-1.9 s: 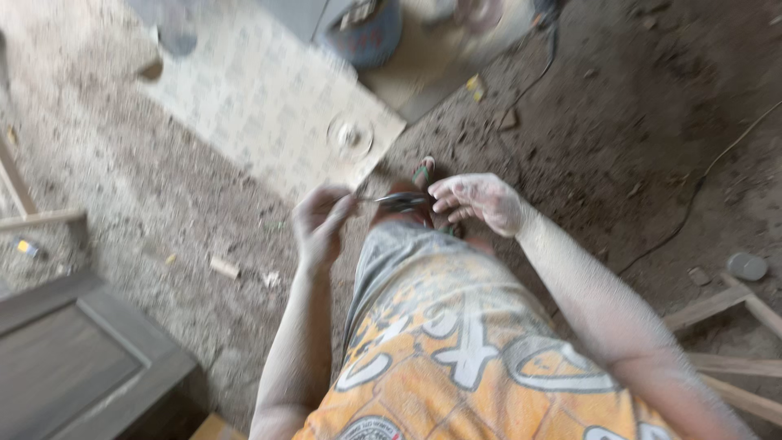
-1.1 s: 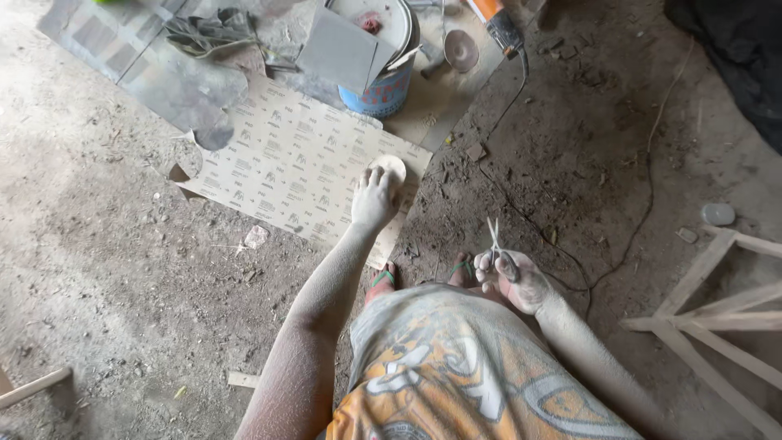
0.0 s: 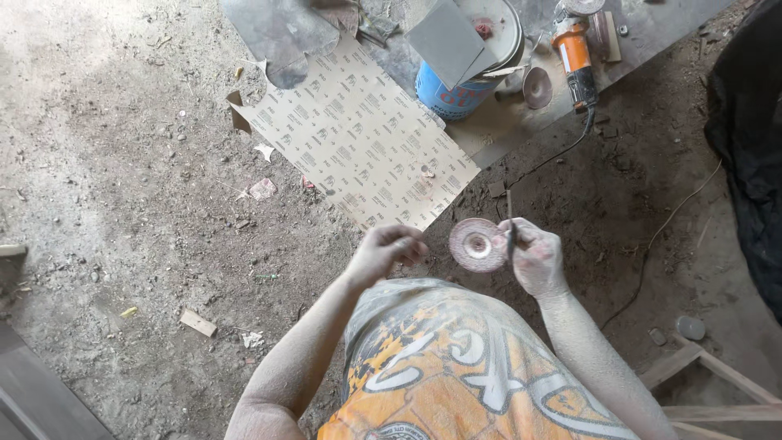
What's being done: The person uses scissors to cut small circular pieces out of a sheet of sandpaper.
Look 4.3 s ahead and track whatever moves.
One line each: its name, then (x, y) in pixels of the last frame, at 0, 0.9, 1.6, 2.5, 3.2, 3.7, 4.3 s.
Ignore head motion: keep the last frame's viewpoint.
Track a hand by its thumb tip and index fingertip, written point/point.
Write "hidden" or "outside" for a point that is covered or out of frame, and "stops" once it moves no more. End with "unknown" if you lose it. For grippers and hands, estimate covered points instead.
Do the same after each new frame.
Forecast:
black-handled scissors: (511, 230) (629, 296) (691, 387) outside outside outside outside
round sanding disc: (478, 244) (594, 281) (661, 361) outside outside outside outside
tan printed sandpaper sheet: (360, 144) (354, 117) (598, 223) (631, 344) (687, 230) (671, 244) (714, 204)
left hand: (407, 238)/(417, 239) (311, 131)/(319, 134) (725, 294)/(762, 285) outside outside outside outside
right hand: (500, 239)/(500, 240) (618, 302)/(619, 307) (662, 370)/(685, 381) outside outside outside outside

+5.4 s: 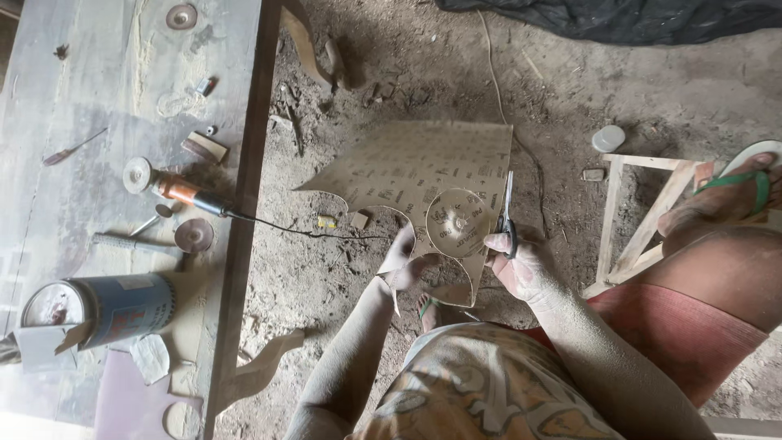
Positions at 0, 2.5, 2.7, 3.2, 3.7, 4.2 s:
black-handled scissors: (507, 220) hidden outside outside (777, 383) outside
round sanding disc: (457, 222) (752, 298) (734, 294) (705, 346) (738, 360) (752, 365)
tan printed sandpaper sheet: (422, 171) outside outside outside outside outside
left hand: (439, 262)/(440, 224) (739, 286)/(770, 279) (711, 289)/(739, 289) (714, 340)/(710, 333) (733, 353)/(708, 356) (728, 345)/(720, 358)

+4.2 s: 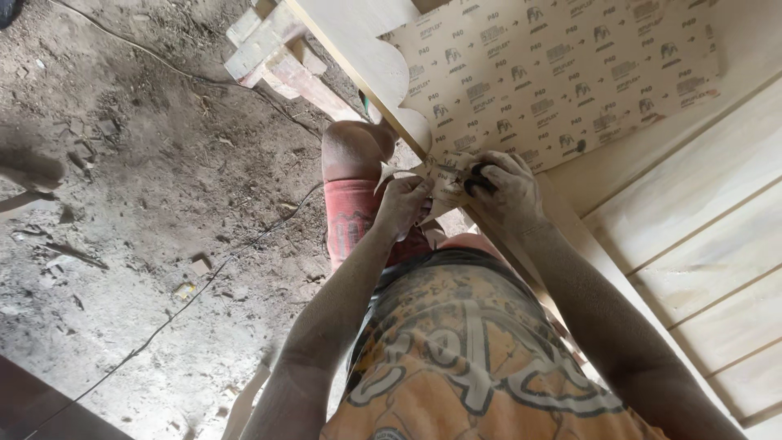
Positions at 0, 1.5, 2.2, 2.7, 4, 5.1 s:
black-handled scissors: (472, 177) (482, 173) (482, 177) (478, 229) (461, 210) (464, 208)
round sanding disc: (451, 180) (457, 175) (457, 178) (443, 164) stops
tan printed sandpaper sheet: (544, 76) (545, 88) (539, 82) (450, 61) (398, 81) (400, 91)
left hand: (431, 177)/(437, 190) (430, 178)/(437, 184) (447, 189)/(446, 189) (438, 184)/(437, 173) stops
right hand: (475, 185)/(476, 168) (485, 183)/(490, 165) (484, 189)/(488, 169) (472, 234)/(464, 242) (458, 211)/(444, 222) (462, 205)/(449, 224)

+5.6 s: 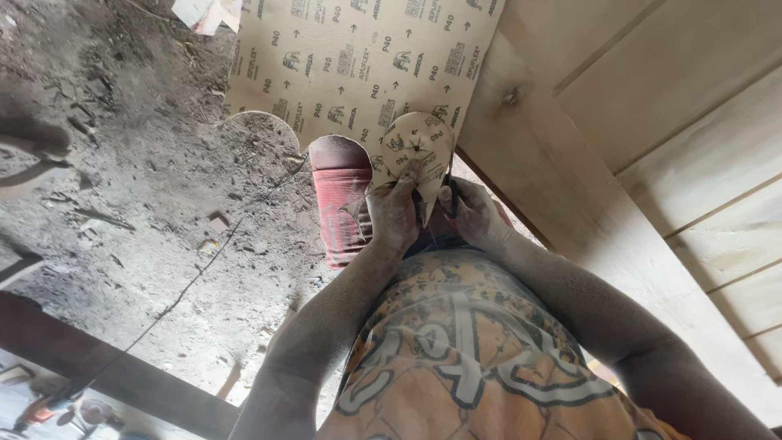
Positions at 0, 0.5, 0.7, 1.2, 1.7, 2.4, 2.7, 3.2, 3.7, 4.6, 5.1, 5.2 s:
black-handled scissors: (450, 183) (454, 179) (452, 177) (457, 166) (459, 168) (450, 165) (450, 164) (444, 165) stops
round sanding disc: (417, 145) (415, 146) (411, 144) (413, 138) (416, 148) (409, 148) (404, 144) (400, 153) (395, 157) (397, 158) (396, 161) (394, 164)
tan printed sandpaper sheet: (360, 55) (355, 60) (353, 62) (370, 59) (384, 46) (405, 20) (418, 13) (435, 11) (435, 10) (473, 27) (491, 15) (491, 20)
left hand: (414, 168)/(417, 158) (412, 166)/(415, 158) (408, 166)/(412, 157) (408, 162)/(413, 151) (410, 168)/(414, 156) (398, 164)/(404, 158) (395, 163)/(401, 157) (390, 168)/(397, 163) (385, 172)/(391, 160) (385, 175)/(390, 159) (385, 177)/(388, 170) (384, 178)/(387, 171)
right hand: (445, 189)/(432, 197) (448, 179)/(437, 190) (449, 183)/(440, 196) (454, 174)/(456, 194) (458, 174)/(450, 190) (452, 172)/(448, 192) (449, 170)/(441, 183) (448, 171)/(436, 192) (445, 177)/(441, 193) (446, 177)/(437, 191) (450, 174)/(450, 196) (451, 174)/(453, 196)

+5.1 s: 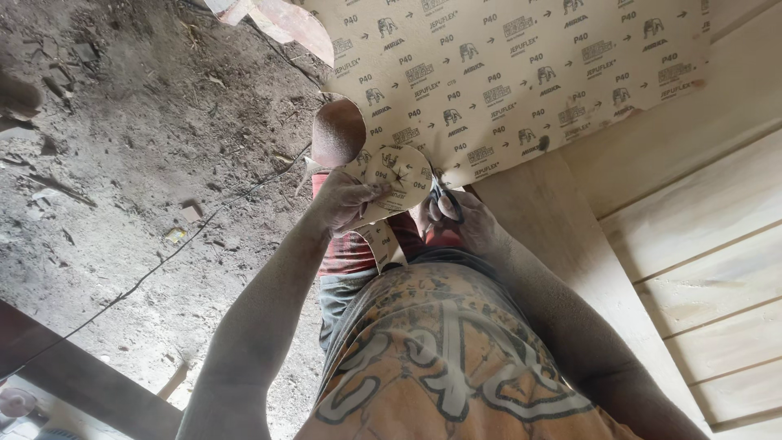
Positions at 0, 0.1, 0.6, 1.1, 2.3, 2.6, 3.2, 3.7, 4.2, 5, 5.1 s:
black-handled scissors: (440, 192) (440, 193) (443, 198) (441, 199) (412, 191) (399, 196) (404, 188) (413, 196) (420, 192) (417, 201) (414, 200)
round sanding disc: (398, 176) (396, 178) (397, 182) (397, 185) (360, 182) (351, 187) (355, 184) (362, 185) (367, 187) (365, 190) (362, 191)
tan printed sandpaper sheet: (507, 67) (506, 72) (516, 73) (512, 76) (484, 51) (470, 57) (482, 49) (488, 52) (503, 29) (520, 4) (534, 14)
left hand: (385, 188)/(389, 183) (384, 189)/(388, 184) (383, 192)/(388, 182) (388, 196)/(391, 181) (345, 191)/(360, 173) (337, 195)/(358, 173) (344, 193)/(356, 177) (348, 194)/(357, 177) (350, 207)/(348, 190) (344, 206)/(349, 198) (341, 206)/(344, 191)
right hand: (446, 197)/(441, 218) (446, 198)/(444, 219) (447, 205)/(445, 223) (442, 201)/(438, 215) (418, 195)/(404, 206) (420, 194)/(413, 209) (408, 189)/(413, 204) (419, 188)/(420, 208) (424, 196)/(428, 207) (422, 223)/(412, 215) (430, 222)/(414, 212)

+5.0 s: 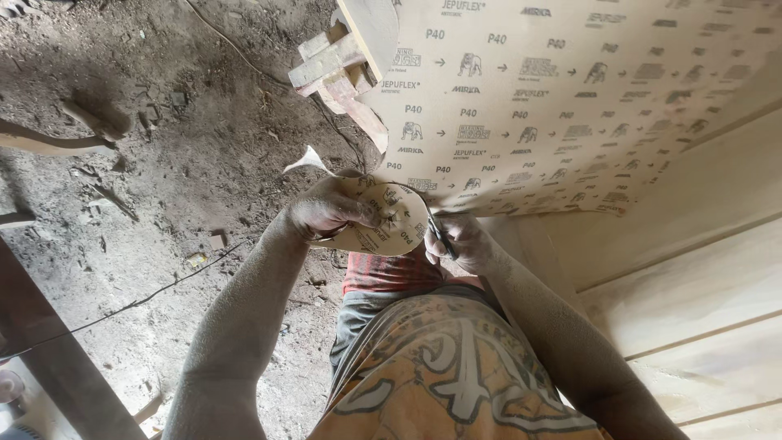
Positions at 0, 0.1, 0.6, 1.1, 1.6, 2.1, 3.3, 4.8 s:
black-handled scissors: (436, 230) (434, 228) (438, 217) (450, 217) (461, 206) (463, 202) stops
round sanding disc: (391, 219) (389, 219) (394, 208) (400, 214) (403, 204) (406, 207) stops
tan printed sandpaper sheet: (532, 98) (541, 105) (561, 90) (575, 95) (585, 82) (593, 86) (537, 112) (560, 122)
left hand: (371, 230)/(377, 222) (368, 228)/(375, 216) (373, 210)/(382, 186) (382, 208)/(398, 175) (386, 204)/(395, 169) (387, 211)/(404, 170) (392, 212)/(408, 180) (397, 214)/(414, 174)
right hand: (438, 248)/(430, 242) (445, 247)/(432, 239) (445, 233)/(436, 228) (445, 228)/(441, 208) (452, 225)/(458, 215) (457, 226)/(465, 215) (462, 229)/(468, 225) (463, 229)/(463, 199)

